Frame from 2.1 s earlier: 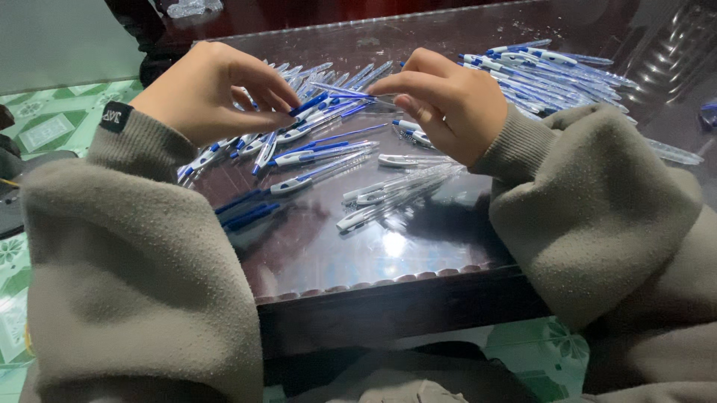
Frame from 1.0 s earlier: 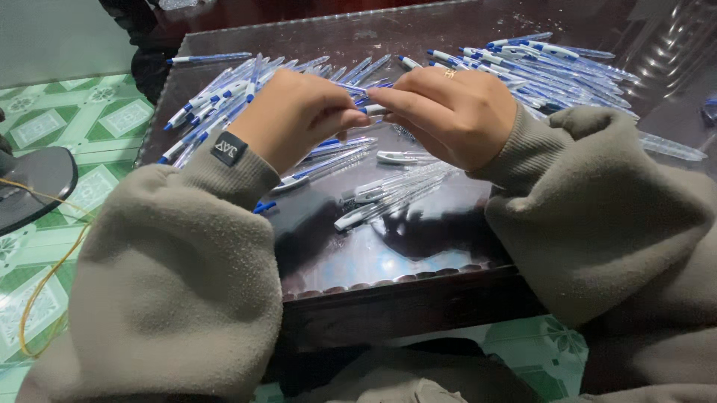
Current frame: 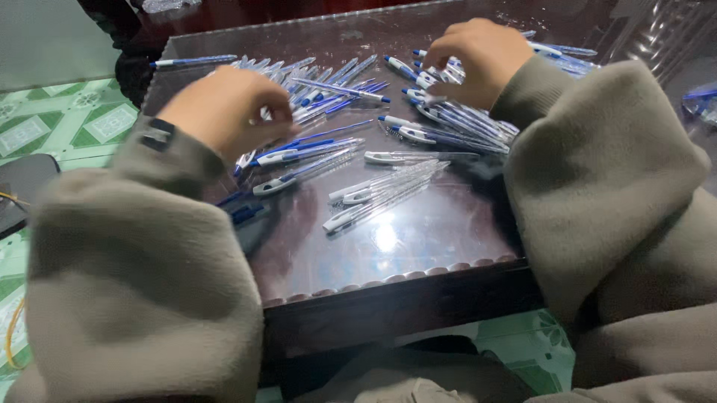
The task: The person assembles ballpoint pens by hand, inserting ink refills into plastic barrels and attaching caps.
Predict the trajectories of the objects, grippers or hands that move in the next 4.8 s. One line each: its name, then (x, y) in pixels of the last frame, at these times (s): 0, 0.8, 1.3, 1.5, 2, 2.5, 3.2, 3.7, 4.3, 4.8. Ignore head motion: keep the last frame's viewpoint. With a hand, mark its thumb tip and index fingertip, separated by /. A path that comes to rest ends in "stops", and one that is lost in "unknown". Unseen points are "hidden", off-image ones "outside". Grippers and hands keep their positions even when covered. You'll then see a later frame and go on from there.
clear pen barrel with white grip: (406, 158) (395, 111) (400, 111) (399, 116) (399, 118) (391, 144) (385, 132) (389, 125) (390, 122) (399, 92)
left hand: (297, 130)/(279, 136) (341, 196)/(329, 192) (345, 198)/(335, 196) (348, 207)/(344, 192) (332, 178)/(329, 176) (328, 155)/(338, 142) (344, 138)/(345, 135) (339, 115)/(339, 115) (351, 123)/(351, 121) (331, 134)/(322, 129)
right hand: (429, 93)/(429, 72) (398, 120)/(392, 116) (399, 119)/(392, 110) (397, 126)/(392, 120) (399, 126)/(389, 118) (383, 150)/(372, 146) (379, 141)/(368, 134) (382, 137)/(369, 127) (378, 134)/(361, 124) (387, 101)/(377, 91)

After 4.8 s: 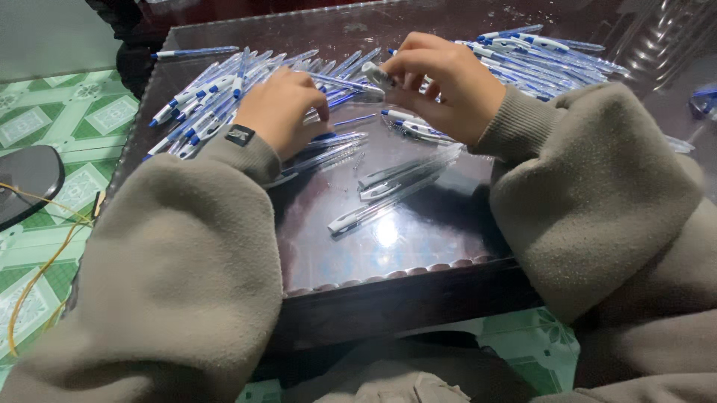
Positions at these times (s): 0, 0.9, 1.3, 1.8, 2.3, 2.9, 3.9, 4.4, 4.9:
clear pen barrel with white grip: (401, 86) (423, 91) (422, 96) (386, 113) (381, 112) (371, 123) hidden hidden (349, 137)
thin blue ink refill: (350, 121) (351, 98) (360, 103) (339, 112) (334, 114) (322, 128) (323, 110) hidden hidden
blue pen cap: (228, 196) (228, 196) (228, 196) (228, 196) (223, 196) (268, 125) (279, 116) (313, 119) (308, 141)
left hand: (332, 129)/(323, 124) (315, 97)/(312, 99) (303, 90)/(310, 99) (269, 130)/(250, 123) (216, 207)/(217, 197) (268, 136)/(267, 130) (278, 127)/(276, 122) (316, 129)/(319, 118) (370, 164)/(300, 154)
right hand: (388, 96)/(378, 85) (417, 97)/(407, 92) (404, 104)/(389, 91) (389, 116)/(357, 107) (388, 114)/(358, 106) (380, 121)/(345, 117) (397, 108)/(349, 101) (381, 112)/(335, 105) (363, 137)/(339, 125)

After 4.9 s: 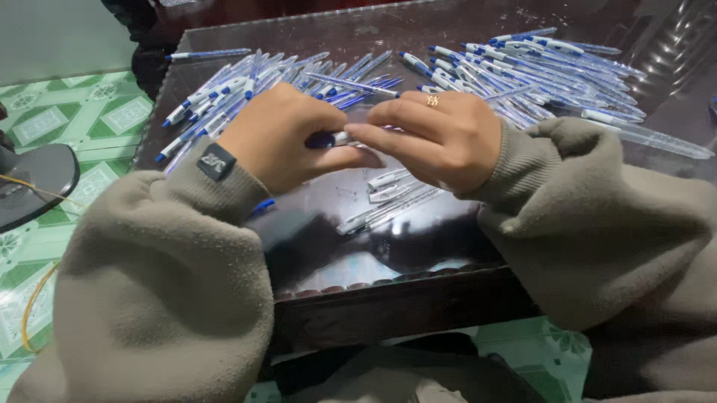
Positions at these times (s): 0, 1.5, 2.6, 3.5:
clear pen barrel with white grip: (361, 139) (495, 54) hidden hidden
left hand: (381, 166)/(311, 155) (262, 117)/(254, 106) (235, 118)/(245, 88) (262, 128)/(259, 125)
right hand: (375, 138)/(352, 126) (478, 65)/(478, 57) (483, 73)/(477, 63) (483, 70)/(476, 61)

